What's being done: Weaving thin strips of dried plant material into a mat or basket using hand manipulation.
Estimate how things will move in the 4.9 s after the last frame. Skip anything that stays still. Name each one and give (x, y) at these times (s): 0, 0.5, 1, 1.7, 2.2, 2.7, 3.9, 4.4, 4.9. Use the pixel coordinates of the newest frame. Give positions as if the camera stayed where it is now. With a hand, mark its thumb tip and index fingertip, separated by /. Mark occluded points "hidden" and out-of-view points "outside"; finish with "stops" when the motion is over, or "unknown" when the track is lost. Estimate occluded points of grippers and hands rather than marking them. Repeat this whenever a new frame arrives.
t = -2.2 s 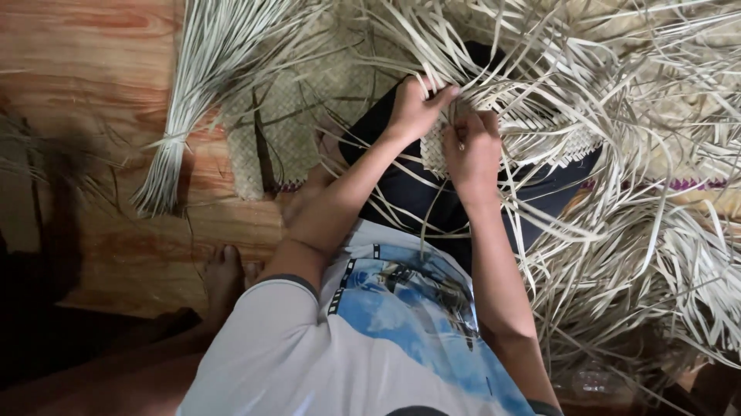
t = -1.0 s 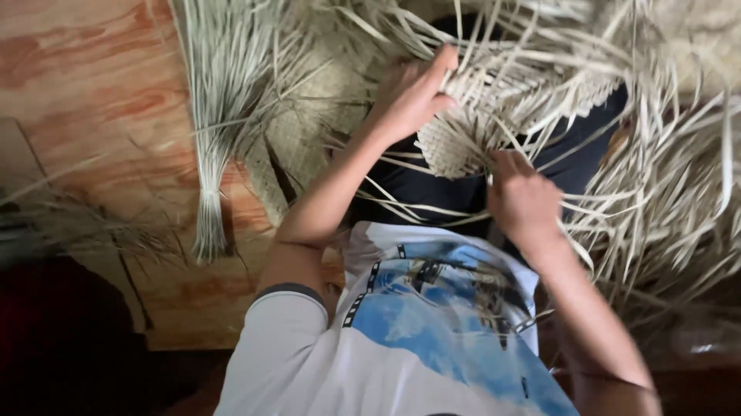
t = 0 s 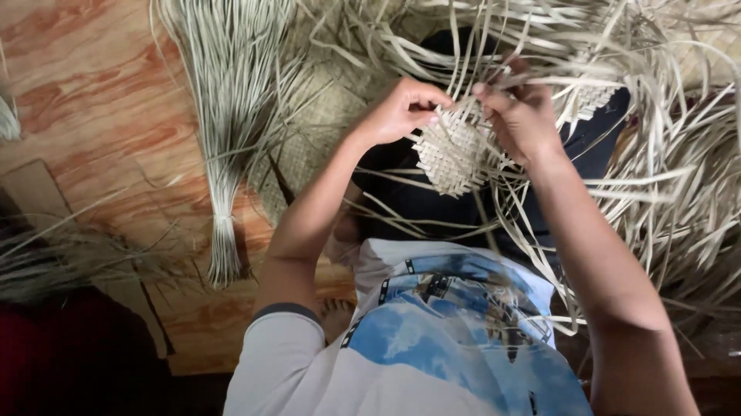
partly woven straw mat with loose strips: (492, 116) (495, 113) (495, 113) (498, 114) (496, 113) (493, 117) (511, 82) (486, 113) (497, 108)
left hand: (437, 121)/(454, 109) (442, 101)/(433, 96) (445, 117)/(431, 122) (452, 126)/(427, 127) (451, 108)/(433, 79) (456, 178)/(477, 135) (467, 142)/(483, 128) (469, 219)/(466, 175) (439, 101)/(435, 94)
right hand: (484, 91)/(502, 57) (450, 188)/(450, 185) (433, 206)/(429, 196) (480, 151)/(478, 138) (450, 174)/(456, 143) (461, 174)/(458, 162) (518, 212)/(523, 196) unknown

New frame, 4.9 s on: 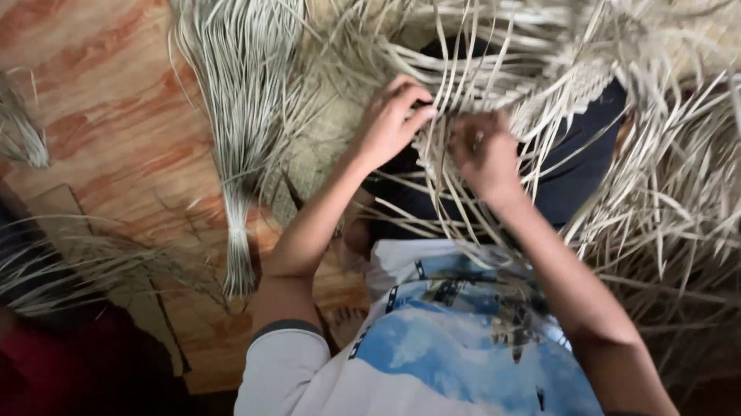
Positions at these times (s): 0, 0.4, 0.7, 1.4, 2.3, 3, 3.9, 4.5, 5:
partly woven straw mat with loose strips: (492, 113) (491, 108) (494, 115) (479, 123) (456, 128) (466, 143) (451, 136) (449, 133) (479, 127)
left hand: (433, 110)/(429, 104) (467, 118)/(452, 100) (461, 91)/(459, 106) (420, 109)/(414, 91) (484, 163)/(479, 154) (492, 218)/(478, 214) (476, 164)/(472, 140) (495, 85)/(522, 29) (471, 129)/(531, 86)
right hand: (459, 143)/(458, 128) (441, 163)/(451, 133) (437, 165)/(448, 135) (467, 130)/(483, 92) (469, 133)/(452, 101) (412, 142)/(419, 138) (558, 110)/(554, 94) outside unknown

